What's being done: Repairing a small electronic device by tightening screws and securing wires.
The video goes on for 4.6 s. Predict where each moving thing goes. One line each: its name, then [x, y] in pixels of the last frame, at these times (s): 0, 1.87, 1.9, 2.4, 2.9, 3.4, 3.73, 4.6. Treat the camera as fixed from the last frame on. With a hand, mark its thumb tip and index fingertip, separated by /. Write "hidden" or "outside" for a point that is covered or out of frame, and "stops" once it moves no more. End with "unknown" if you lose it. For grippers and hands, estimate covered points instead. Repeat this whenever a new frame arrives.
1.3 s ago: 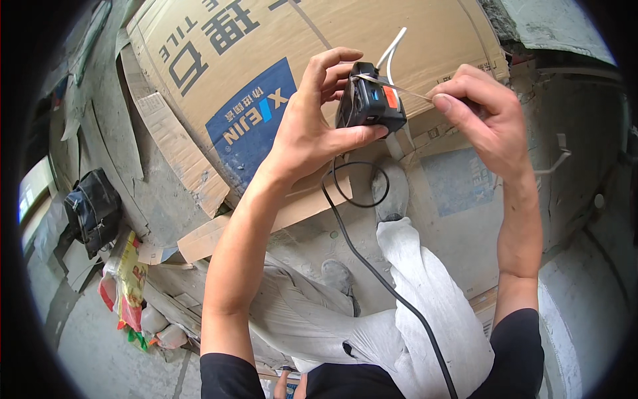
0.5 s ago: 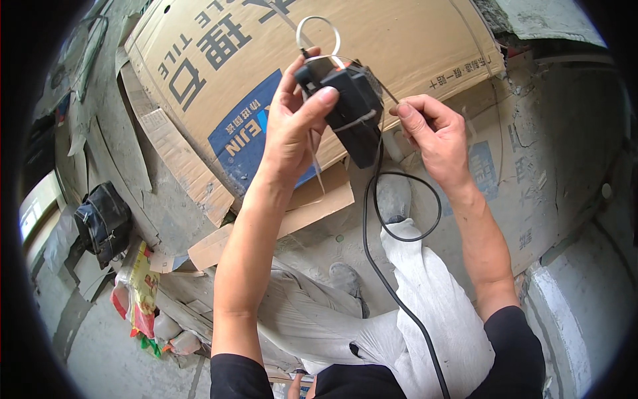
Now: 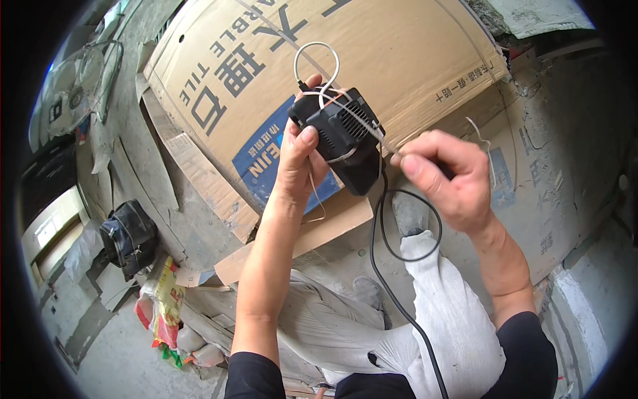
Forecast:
black electronic device with power bank and cables: [342, 135] [345, 126] [346, 126] [347, 124] [340, 123] [347, 113] [358, 101] [347, 108]
thin tan plastic strap: [379, 139] [365, 141] [366, 141] [370, 137] [370, 146] [353, 158] [361, 121] [321, 135]
left hand: [313, 128]/[319, 80] [308, 103]/[340, 93] [309, 102]/[340, 93] [316, 98]/[330, 97] [312, 99]/[331, 96] [327, 100]/[330, 98] [348, 116]/[347, 116] [316, 105]/[331, 108]
right hand: [404, 161]/[402, 163] [384, 169]/[379, 153] [383, 170]/[379, 151] [374, 177]/[371, 143] [369, 170]/[374, 134] [373, 152]/[381, 135] [378, 133]/[384, 131] [367, 141]/[375, 135]

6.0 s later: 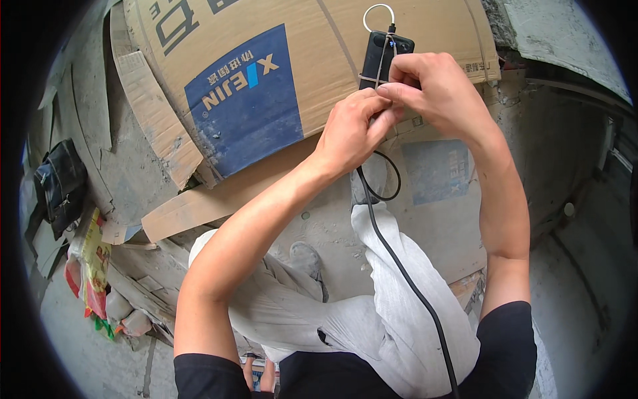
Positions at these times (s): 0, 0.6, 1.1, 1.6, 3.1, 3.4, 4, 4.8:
black electronic device with power bank and cables: [384, 68] [375, 70] [375, 72] [372, 77] [383, 97] [379, 96] [365, 93] [372, 118]
thin tan plastic strap: [381, 75] [379, 74] [374, 77] [391, 61] [406, 90] [396, 101] [386, 95] [420, 101]
left hand: [395, 112]/[394, 106] [384, 96]/[392, 108] [374, 97]/[387, 120] [382, 100]/[384, 125] [375, 100]/[358, 91] [379, 94]/[353, 65] [385, 84]/[363, 72] [366, 89]/[381, 83]
right hand: [387, 86]/[399, 85] [430, 81]/[415, 81] [394, 100]/[364, 84] [409, 95]/[427, 92] [418, 103]/[408, 104] [398, 104]/[397, 102] [384, 95]/[388, 96] [434, 115]/[434, 114]

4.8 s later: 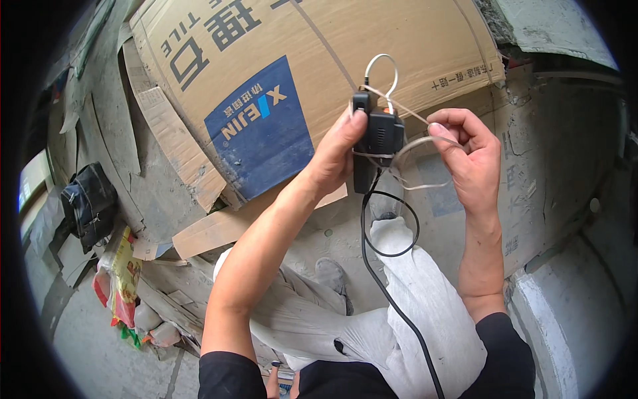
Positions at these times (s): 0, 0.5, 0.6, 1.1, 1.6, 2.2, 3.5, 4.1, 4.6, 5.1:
black electronic device with power bank and cables: [376, 138] [353, 130] [348, 127] [348, 123] [344, 121] [335, 116] [306, 104] [336, 119] [324, 111] [354, 136]
thin tan plastic strap: [417, 117] [408, 132] [404, 132] [380, 168] [380, 161] [364, 167] [374, 63] [383, 119] [414, 122] [432, 101]
left hand: [363, 111]/[383, 101] [323, 90]/[369, 85] [311, 87]/[369, 82] [306, 85]/[360, 81] [298, 85]/[348, 79] [286, 85]/[340, 82] [262, 76]/[309, 70] [304, 83]/[347, 87] [294, 76]/[335, 82] [359, 106]/[372, 122]
right hand: [432, 129]/[432, 127] [422, 147]/[423, 142] [418, 147]/[419, 142] [386, 161]/[386, 152] [385, 172]/[379, 164] [366, 176]/[364, 144] [486, 163]/[479, 166] [392, 131]/[392, 113] [429, 196]/[421, 201] [448, 70]/[423, 69]

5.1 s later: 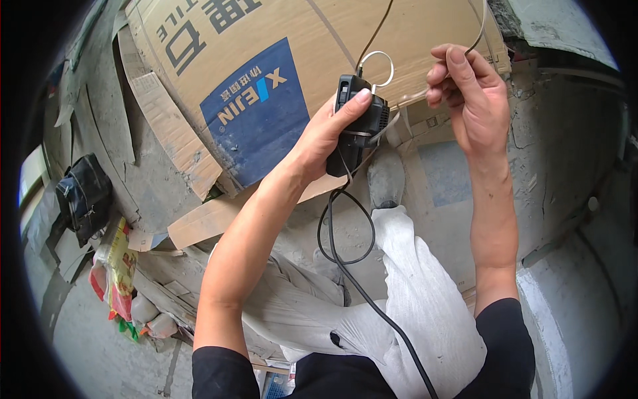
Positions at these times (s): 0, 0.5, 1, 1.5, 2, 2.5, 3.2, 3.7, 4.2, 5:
black electronic device with power bank and cables: [356, 122] [364, 132] [366, 138] [367, 138] [372, 145] [379, 140] [369, 132] [356, 118] [364, 122] [327, 102]
thin tan plastic strap: [439, 87] [410, 71] [402, 106] [406, 128] [404, 131] [393, 134] [379, 135] [371, 136] [381, 148] [385, 154]
left hand: [362, 90]/[374, 108] [391, 123]/[378, 119] [395, 143]/[383, 119] [398, 153]/[377, 97] [383, 122]/[393, 124] [384, 127]/[385, 109] [368, 111]/[373, 104] [343, 97]/[363, 94] [349, 91]/[367, 99] [300, 72]/[330, 77]
right hand: [456, 56]/[430, 54] [425, 50]/[407, 46] [403, 113]/[405, 109] [413, 111]/[409, 114] [410, 129]/[408, 105] [398, 121]/[405, 117] [388, 129]/[397, 124] [375, 150]/[383, 154] [390, 166]/[399, 176] [467, 234]/[472, 243]

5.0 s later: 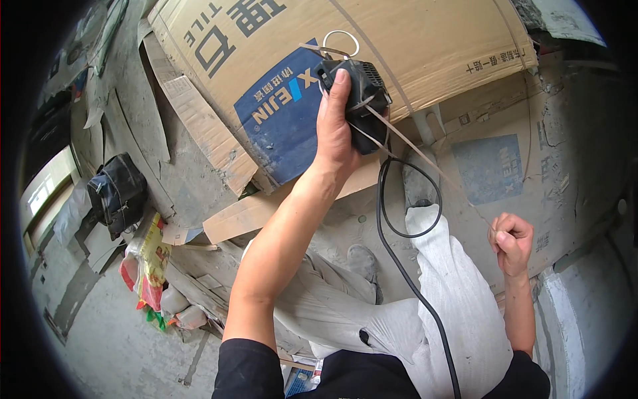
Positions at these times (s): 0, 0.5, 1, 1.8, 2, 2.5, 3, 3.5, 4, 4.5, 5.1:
black electronic device with power bank and cables: [359, 100] [332, 96] [381, 121] [394, 122] [386, 115] [381, 119] [375, 123] [371, 114] [375, 116] [381, 123] [367, 120]
thin tan plastic strap: [419, 152] [438, 133] [430, 188] [419, 99] [397, 147] [404, 139] [421, 128] [410, 148] [406, 157] [399, 158] [402, 150]
left hand: [330, 70]/[360, 74] [299, 67]/[334, 66] [400, 117]/[376, 80] [403, 109]/[390, 78] [377, 91]/[393, 95] [380, 96]/[373, 82] [361, 86]/[386, 96] [349, 82]/[385, 87] [356, 79]/[388, 85] [374, 103]/[387, 75] [348, 87]/[371, 66]
right hand: [499, 234]/[503, 243] [568, 225]/[563, 239] [457, 162]/[470, 142] [421, 128]/[431, 128] [397, 162]/[413, 153] [417, 148]/[421, 145] [455, 134]/[460, 138] [442, 179]/[447, 179] [438, 182]/[443, 182] [431, 180]/[432, 177] [431, 178]/[437, 175]

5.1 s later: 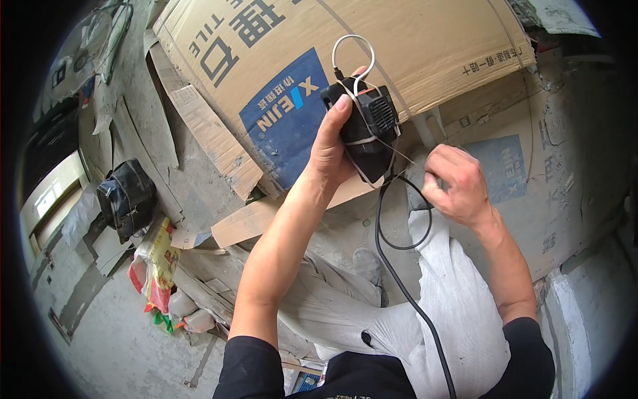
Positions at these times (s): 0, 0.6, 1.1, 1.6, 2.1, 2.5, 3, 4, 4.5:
black electronic device with power bank and cables: [366, 126] [369, 126] [355, 109] [353, 105] [368, 107] [418, 87] [439, 76] [419, 62] [412, 66]
thin tan plastic strap: [401, 155] [390, 164] [386, 145] [387, 128] [388, 128] [418, 154] [397, 102] [413, 118] [412, 122]
left hand: [345, 95]/[369, 74] [312, 88]/[369, 75] [291, 77]/[355, 63] [290, 75]/[348, 61] [307, 72]/[366, 59] [388, 96]/[414, 81] [396, 102]/[398, 84] [405, 137]/[406, 124] [414, 142]/[415, 129]
right hand: [430, 181]/[435, 178] [409, 192]/[413, 188] [404, 161]/[408, 160] [400, 144]/[397, 135] [406, 137]/[400, 154] [446, 133]/[427, 144] [466, 126]/[449, 131] [443, 95]/[431, 107] [430, 98]/[425, 114]

